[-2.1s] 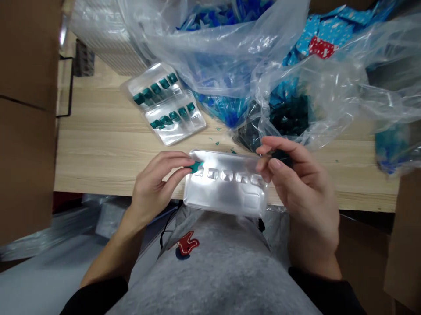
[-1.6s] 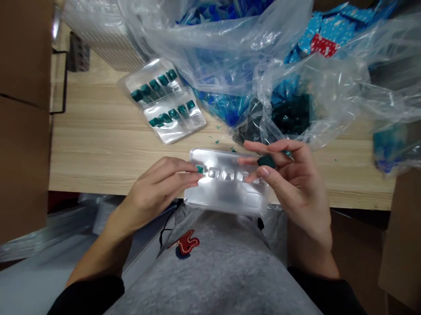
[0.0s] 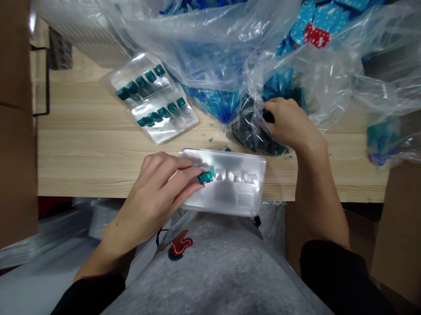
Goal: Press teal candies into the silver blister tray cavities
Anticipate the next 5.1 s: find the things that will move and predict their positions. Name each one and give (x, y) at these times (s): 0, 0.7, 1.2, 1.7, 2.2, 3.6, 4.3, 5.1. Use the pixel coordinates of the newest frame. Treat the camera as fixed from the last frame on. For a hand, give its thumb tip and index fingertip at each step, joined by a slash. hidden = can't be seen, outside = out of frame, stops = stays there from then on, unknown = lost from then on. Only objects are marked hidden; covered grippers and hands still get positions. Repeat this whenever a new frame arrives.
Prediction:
teal candy: (206, 177) (203, 175) (203, 174) (188, 171) stops
teal candy: hidden hidden (225, 173) (212, 174) stops
teal candy: hidden hidden hidden hidden hidden (239, 148) (217, 144) (210, 146)
left hand: (199, 182)/(206, 172) (202, 181)/(211, 172) (206, 181)/(213, 168) (199, 180)/(203, 157) (216, 182)/(218, 182) (238, 157)/(247, 137) (220, 151)/(220, 131) (220, 155)/(207, 140)
right hand: (252, 120)/(253, 117) (256, 110)/(250, 115) (228, 179)/(218, 169) (215, 184)/(208, 177) (263, 114)/(256, 112) (249, 130)/(256, 133) (231, 141)/(213, 144) (225, 147)/(206, 140)

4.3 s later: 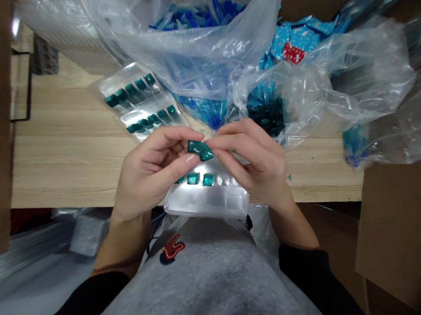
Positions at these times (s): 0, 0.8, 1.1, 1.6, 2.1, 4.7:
teal candy: (201, 151) (193, 152) (195, 155) (198, 166) (201, 165) (244, 195)
left hand: (203, 157)/(203, 138) (202, 161)/(191, 147) (207, 164)/(192, 152) (208, 177)/(202, 162) (211, 180)/(203, 166) (237, 207)/(238, 172)
right hand: (214, 147)/(197, 150) (207, 153)/(189, 146) (201, 165)/(190, 150) (207, 175)/(211, 180) (207, 168)/(201, 169) (245, 199)/(219, 186)

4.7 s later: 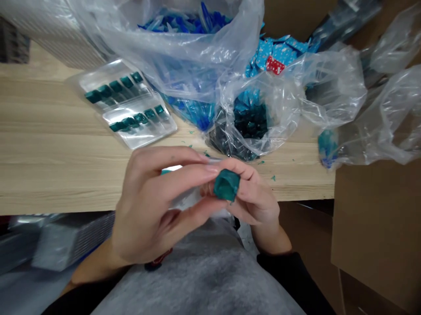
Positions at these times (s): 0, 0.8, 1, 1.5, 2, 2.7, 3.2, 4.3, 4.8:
teal candy: (189, 174) (189, 174) (189, 174) (189, 174) (189, 174) (189, 174) (189, 174) (189, 174) (198, 175)
teal candy: (226, 186) (208, 179) (208, 176) (208, 176) (208, 176) (208, 176) (208, 176) (208, 176) (211, 178)
teal candy: hidden hidden hidden hidden (234, 154) (222, 171) (211, 186) (224, 182) (228, 179)
clear silvery blister tray: (181, 175) (181, 175) (181, 175) (181, 175) (181, 175) (181, 175) (181, 175) (181, 175) (198, 187)
left hand: (220, 199)/(219, 164) (182, 190)/(188, 170) (182, 185)/(192, 175) (186, 185)/(187, 176) (177, 176)/(186, 158) (216, 181)/(226, 158) (216, 185)/(216, 176) (186, 210)/(188, 213) (170, 229)/(178, 229)
right hand: (227, 190)/(204, 181) (211, 185)/(204, 182) (221, 182)/(216, 171) (236, 125)/(230, 123) (227, 164)/(231, 133) (210, 183)/(219, 176) (215, 188)/(218, 187) (228, 186)/(217, 176) (242, 230)/(233, 199)

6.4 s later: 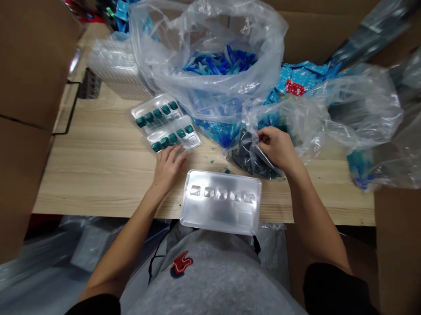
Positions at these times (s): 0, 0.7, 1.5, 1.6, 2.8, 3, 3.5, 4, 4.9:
teal candy: hidden (266, 149) (210, 186) (210, 186) (213, 178) (204, 176) (217, 173) (245, 174) (243, 174)
teal candy: hidden hidden (247, 192) (246, 193) (232, 196) (234, 189) (253, 173) hidden hidden
left hand: (185, 158)/(187, 152) (199, 158)/(211, 146) (209, 177)/(213, 175) (211, 175)/(213, 176) (211, 186)/(210, 158) (190, 173)/(209, 173) (209, 166)/(216, 168) (257, 161)/(247, 164) (245, 178)/(253, 167)
right hand: (259, 143)/(257, 142) (269, 152)/(271, 135) (222, 194)/(216, 195) (221, 196)/(208, 200) (225, 176)/(221, 184) (227, 177)/(220, 171) (228, 170)/(225, 160) (248, 152)/(247, 150) (247, 161)/(239, 143)

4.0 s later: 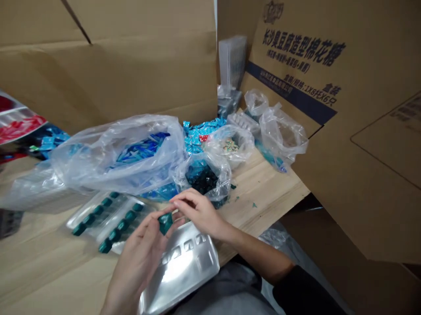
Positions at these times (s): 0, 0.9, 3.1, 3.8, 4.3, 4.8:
teal candy: (165, 222) (167, 222) (146, 263) (142, 266) (206, 224) (231, 200)
left hand: (160, 212)/(173, 211) (166, 226)/(166, 215) (143, 269)/(150, 256) (136, 269)/(145, 256) (186, 210)/(188, 209) (209, 190)/(213, 169)
right hand: (172, 202)/(172, 200) (152, 216)/(154, 203) unknown

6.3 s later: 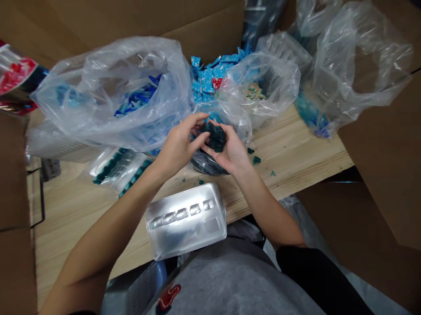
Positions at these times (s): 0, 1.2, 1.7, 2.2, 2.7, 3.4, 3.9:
handful of teal candies: (214, 136) hidden hidden (191, 211) (191, 221) (208, 197) (190, 217)
teal candy: hidden (131, 227) (154, 219) hidden hidden hidden (148, 223)
teal candy: hidden hidden hidden (165, 219) (164, 224) (163, 217) (156, 221)
left hand: (204, 134)/(209, 117) (129, 230)/(133, 216) (152, 228)/(154, 220) (173, 231)/(169, 210) (175, 233)/(166, 213) (164, 225)/(172, 217) (169, 232)/(171, 208)

